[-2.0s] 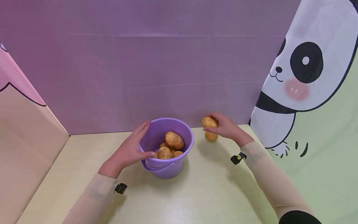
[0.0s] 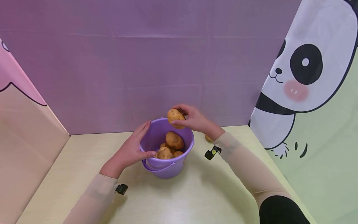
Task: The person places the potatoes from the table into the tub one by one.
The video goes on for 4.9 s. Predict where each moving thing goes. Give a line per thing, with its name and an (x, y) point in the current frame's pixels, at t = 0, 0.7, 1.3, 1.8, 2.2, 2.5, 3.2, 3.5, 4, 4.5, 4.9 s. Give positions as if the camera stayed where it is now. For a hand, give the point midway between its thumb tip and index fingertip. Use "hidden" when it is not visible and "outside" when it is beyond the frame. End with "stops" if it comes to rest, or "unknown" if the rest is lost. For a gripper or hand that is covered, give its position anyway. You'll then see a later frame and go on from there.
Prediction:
brown speckled potato: (176, 118) (166, 121) (161, 123) (160, 124) (159, 126) (156, 144) stops
right hand: (167, 117) (158, 120) (153, 122) (153, 123) (152, 124) (151, 123) (155, 123) (167, 121) (187, 121) (199, 124) (204, 126)

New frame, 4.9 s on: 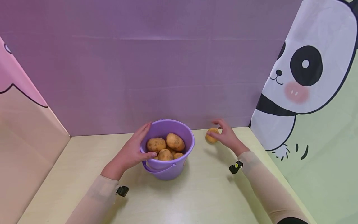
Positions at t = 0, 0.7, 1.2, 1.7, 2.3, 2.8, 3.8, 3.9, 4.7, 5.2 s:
light golden potato: (212, 136) (212, 136) (211, 135) (210, 135) (210, 134) (209, 132) (205, 127) (205, 127) (205, 123) (202, 121)
right hand: (204, 128) (204, 129) (203, 131) (202, 133) (201, 132) (200, 132) (194, 127) (194, 127) (194, 123) (190, 121)

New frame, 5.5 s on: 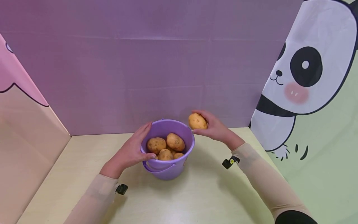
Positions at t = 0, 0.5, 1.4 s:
light golden potato: (197, 122) (189, 123) (179, 130)
right hand: (187, 122) (178, 123) (169, 131)

